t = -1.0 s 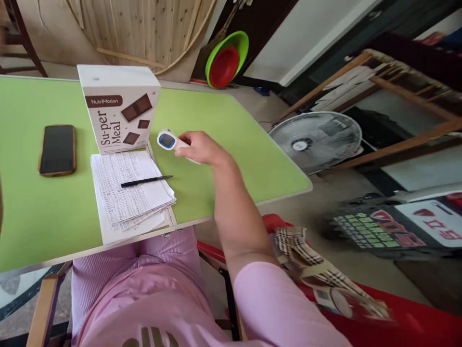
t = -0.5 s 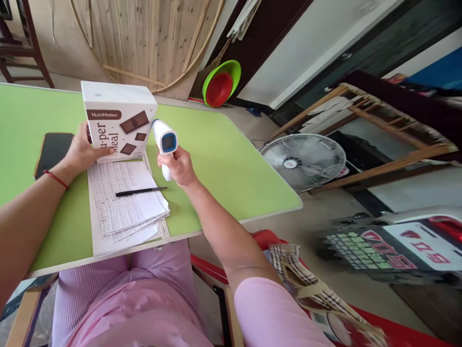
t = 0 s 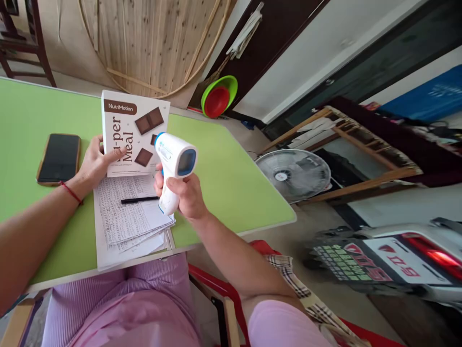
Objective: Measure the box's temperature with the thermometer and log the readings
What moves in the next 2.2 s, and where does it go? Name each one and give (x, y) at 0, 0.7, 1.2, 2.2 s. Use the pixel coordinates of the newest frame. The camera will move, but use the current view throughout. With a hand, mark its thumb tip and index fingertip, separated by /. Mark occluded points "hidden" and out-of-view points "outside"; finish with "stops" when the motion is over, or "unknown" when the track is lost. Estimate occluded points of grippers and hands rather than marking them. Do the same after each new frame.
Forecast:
white and blue infrared thermometer: (174, 166) (157, 177) (153, 178) (150, 177)
right hand: (167, 171)/(158, 163) (151, 191)/(150, 192) (142, 194)/(144, 193) (135, 186)/(139, 190)

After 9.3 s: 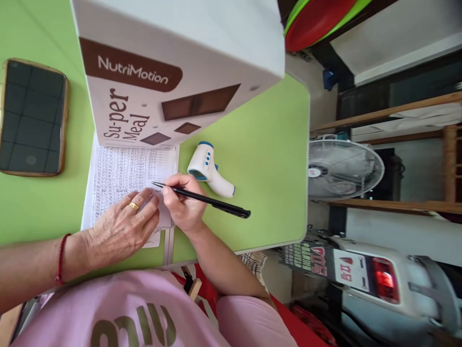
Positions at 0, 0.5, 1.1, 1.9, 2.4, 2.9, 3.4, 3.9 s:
black pen: (204, 199) (193, 206) (192, 206) (193, 205) (194, 205) (198, 204) stops

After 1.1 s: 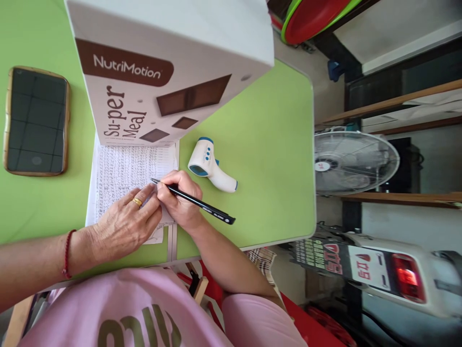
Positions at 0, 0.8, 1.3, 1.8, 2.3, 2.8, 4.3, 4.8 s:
white and brown Super Meal box: (162, 72) (162, 72) (162, 72) (162, 72) (162, 72) (162, 72) (162, 72) (148, 67)
black pen: (194, 200) (195, 200) (196, 200) (200, 199) (200, 198) (201, 197) (201, 202) (155, 203)
left hand: (152, 214)/(158, 205) (152, 214)/(156, 206) (153, 214)/(158, 205) (152, 213)/(156, 206) (152, 213)/(157, 205) (152, 213)/(156, 206) (154, 211)/(155, 204) (133, 141)/(96, 70)
right hand: (157, 185)/(163, 190) (159, 183)/(165, 190) (160, 183)/(166, 190) (165, 182)/(170, 188) (163, 182)/(170, 189) (164, 183)/(169, 187) (176, 178)/(173, 172) (190, 176)/(181, 160)

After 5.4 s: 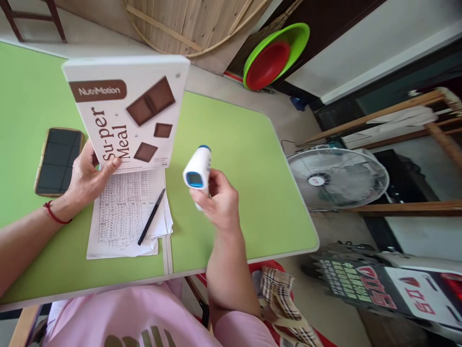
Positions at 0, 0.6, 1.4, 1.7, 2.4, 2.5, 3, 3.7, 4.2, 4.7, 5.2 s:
white and brown Super Meal box: (130, 116) (147, 130) (149, 129) (146, 129) (135, 114) (134, 113) (148, 121) (144, 122) stops
white and blue infrared thermometer: (199, 173) (161, 181) (158, 184) (159, 184) (202, 170) (194, 169) (184, 176) stops
black pen: (151, 217) (151, 217) (151, 217) (151, 217) (151, 217) (151, 217) (151, 217) (154, 205) (187, 200) (180, 207) (179, 207)
left hand: (123, 159)/(114, 147) (130, 166)/(121, 153) (132, 168)/(121, 156) (132, 170)/(121, 150) (126, 160)/(107, 135) (126, 160)/(107, 135) (126, 168)/(115, 134) (149, 238)/(156, 226) (139, 220)/(144, 216) (139, 221)/(140, 219) (138, 222)/(140, 219)
right hand: (189, 189)/(195, 177) (149, 208)/(150, 203) (147, 208)/(149, 205) (147, 209)/(151, 203) (185, 187)/(189, 180) (184, 185)/(189, 174) (181, 188)/(189, 174) (168, 194)/(165, 196) (156, 198)/(157, 197) (152, 197)/(155, 203) (152, 198)/(155, 204)

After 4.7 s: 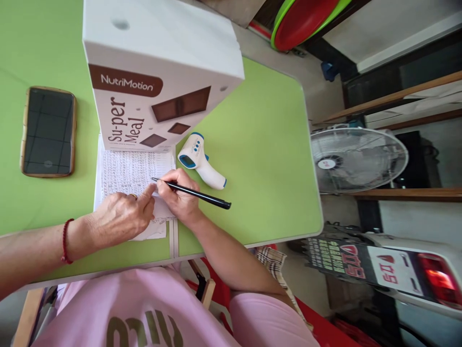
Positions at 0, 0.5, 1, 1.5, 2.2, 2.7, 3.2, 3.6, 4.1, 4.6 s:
white and brown Super Meal box: (157, 77) (157, 77) (157, 77) (157, 77) (157, 77) (157, 77) (157, 77) (157, 77) (157, 77) (149, 74)
black pen: (192, 193) (191, 193) (192, 193) (193, 193) (198, 191) (197, 192) (197, 192) (196, 191) (197, 201) (163, 195)
left hand: (143, 207)/(144, 204) (143, 207)/(144, 204) (144, 205)/(144, 204) (145, 206)/(145, 203) (144, 205)/(145, 204) (143, 205)/(144, 203) (144, 205)/(144, 204) (146, 205)/(144, 203) (156, 204)/(151, 203) (135, 149)/(124, 110)
right hand: (159, 180)/(162, 187) (158, 182)/(162, 188) (159, 180)/(163, 187) (161, 181)/(165, 187) (164, 179)/(169, 186) (165, 179)/(170, 187) (164, 179)/(168, 187) (163, 179)/(167, 186) (174, 178)/(170, 173) (169, 178)/(152, 172)

